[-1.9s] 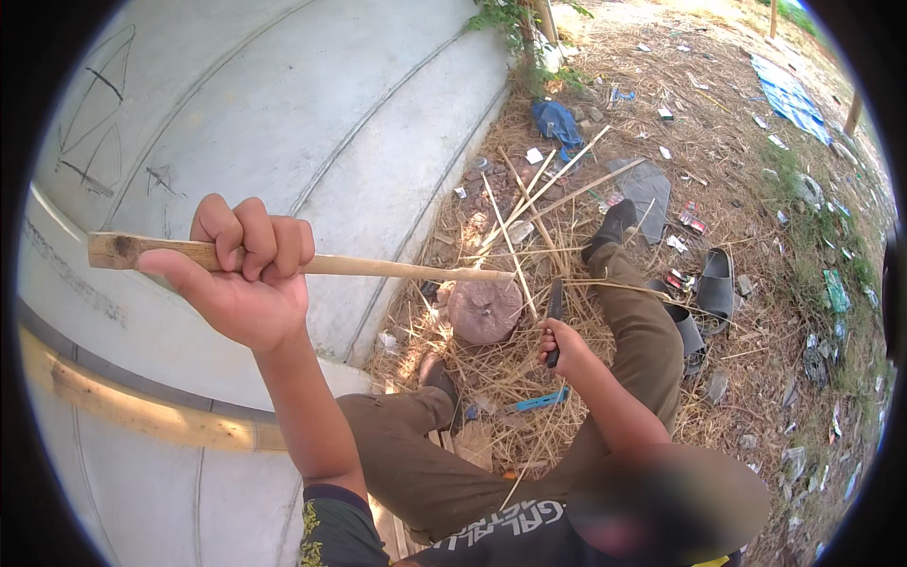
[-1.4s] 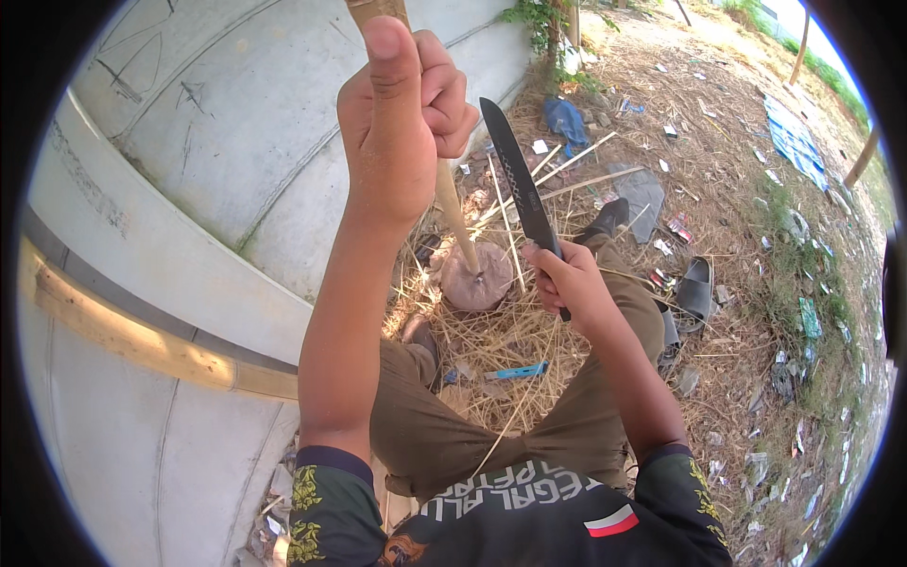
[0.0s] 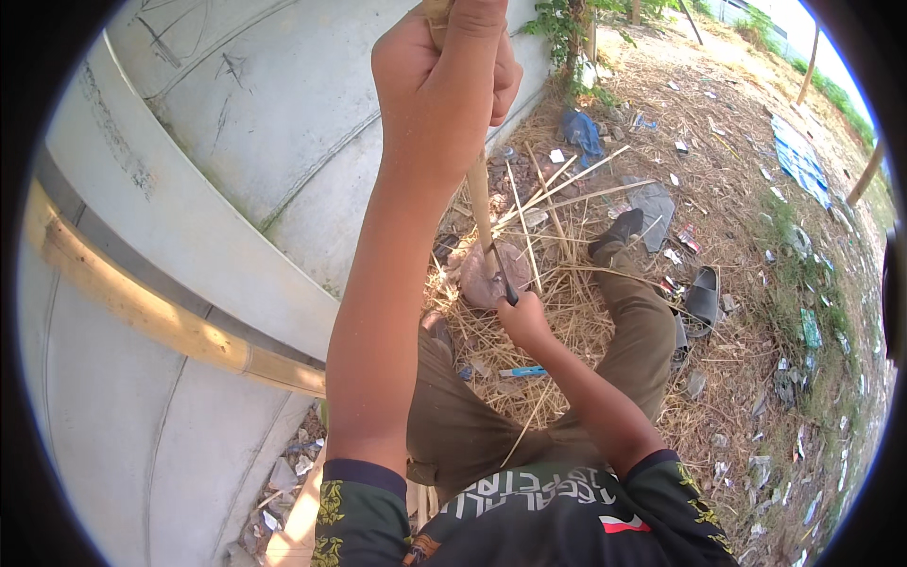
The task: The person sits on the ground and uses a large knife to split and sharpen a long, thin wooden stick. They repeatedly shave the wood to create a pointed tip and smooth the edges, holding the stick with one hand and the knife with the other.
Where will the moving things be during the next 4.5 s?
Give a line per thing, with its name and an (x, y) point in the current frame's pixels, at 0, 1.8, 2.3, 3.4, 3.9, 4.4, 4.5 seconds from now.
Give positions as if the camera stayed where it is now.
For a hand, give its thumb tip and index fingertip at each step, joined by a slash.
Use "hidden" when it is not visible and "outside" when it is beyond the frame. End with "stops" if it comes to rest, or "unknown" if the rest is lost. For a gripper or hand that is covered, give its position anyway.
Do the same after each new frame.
long bamboo stick: (478, 191) (430, 212) hidden (368, 259) (366, 241) (380, 241) (381, 235)
large black knife: (503, 272) (479, 271) (474, 271) (369, 256) (444, 258) (484, 281) (468, 281)
left hand: outside/(488, 52) (275, 77)/(235, 130) unknown
right hand: (499, 297)/(504, 312) (475, 310)/(478, 326) (480, 314)/(484, 323) (425, 303)/(433, 317) (448, 308)/(458, 319) (472, 310)/(483, 315) (458, 312)/(464, 320)

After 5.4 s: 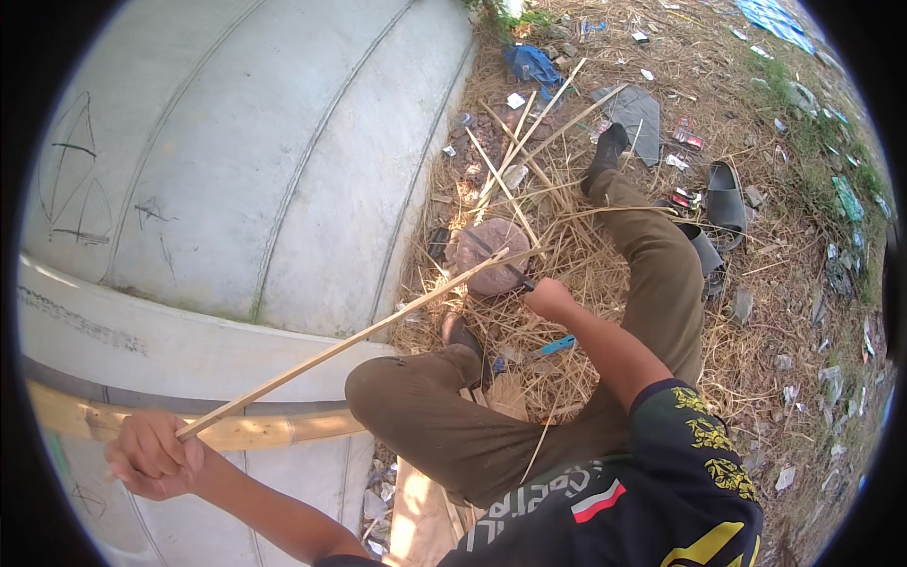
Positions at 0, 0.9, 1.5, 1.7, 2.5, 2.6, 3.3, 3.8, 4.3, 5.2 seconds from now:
long bamboo stick: (340, 346) (308, 366) (281, 360) (259, 354) (243, 368) (251, 372) (262, 346) (312, 325) (320, 331) (325, 322)
large black knife: (500, 261) (413, 292) (451, 264) (448, 188) (467, 297) (452, 288) (442, 281) (455, 294) (478, 286) (505, 294)
left hand: (121, 484)/(139, 485) (119, 511)/(138, 495) (104, 453)/(149, 403) (87, 429)/(138, 380) (76, 398)/(139, 351) (81, 402)/(142, 361) (83, 408)/(139, 368) (94, 417)/(132, 382) (99, 445)/(137, 409) (96, 410)/(133, 389)
right hand: (527, 305)/(534, 307) (467, 324)/(481, 329) (483, 298)/(496, 302) (477, 275)/(484, 293) (476, 321)/(498, 334) (478, 316)/(497, 343) (469, 301)/(480, 335) (474, 315)/(487, 342) (487, 301)/(497, 330) (495, 318)/(513, 327)

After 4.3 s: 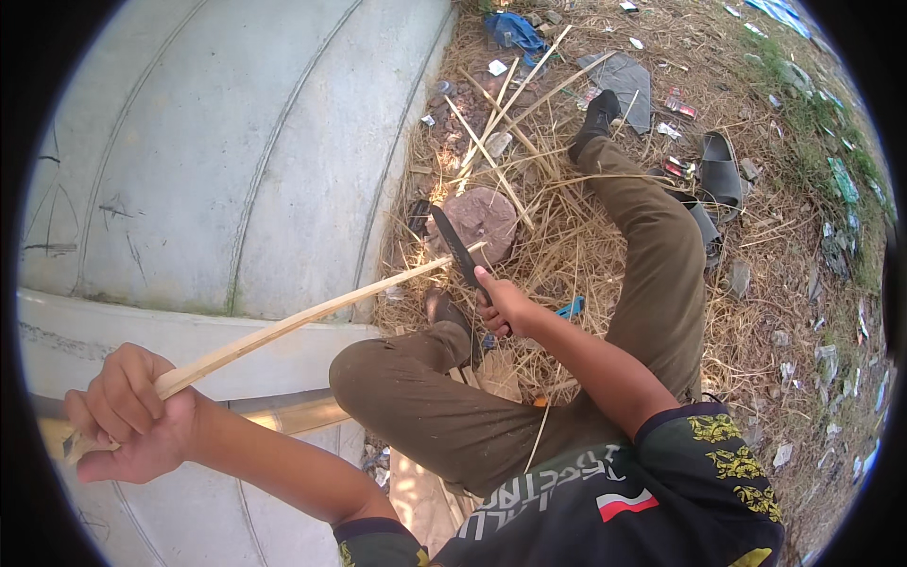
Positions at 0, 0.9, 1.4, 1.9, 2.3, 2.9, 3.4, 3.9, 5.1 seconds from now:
long bamboo stick: (291, 323) (298, 310) (278, 341) (266, 367) (254, 315) (240, 231) (248, 204) (251, 209) (266, 213)
large black knife: (463, 259) (492, 267) (419, 270) (519, 216) (541, 280) (458, 107) (450, 65) (428, 82) (488, 248)
left hand: (80, 479)/(107, 435) (74, 439)/(104, 410) (86, 472)/(105, 449) (100, 481)/(119, 447) (55, 354)/(91, 334) unknown
right hand: (473, 275)/(485, 305) (483, 293)/(501, 302) (473, 267)/(491, 285) (529, 228)/(531, 258) (538, 279)/(545, 298) (480, 189)/(485, 226) (486, 151)/(500, 202) (490, 178)/(501, 229) (497, 268)/(507, 288)

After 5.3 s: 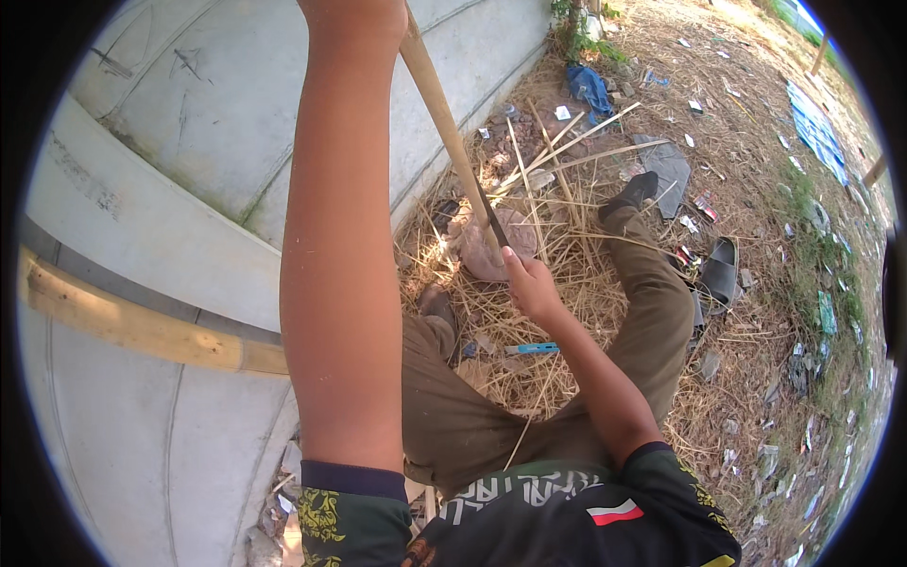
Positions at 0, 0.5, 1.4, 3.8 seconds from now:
long bamboo stick: (444, 120) (433, 112) (394, 132) (478, 107)
large black knife: (493, 221) (514, 277) (512, 247) (533, 222)
right hand: (509, 254)/(515, 281) (523, 293)/(520, 316) (530, 273)/(521, 292) (546, 272)/(549, 279)

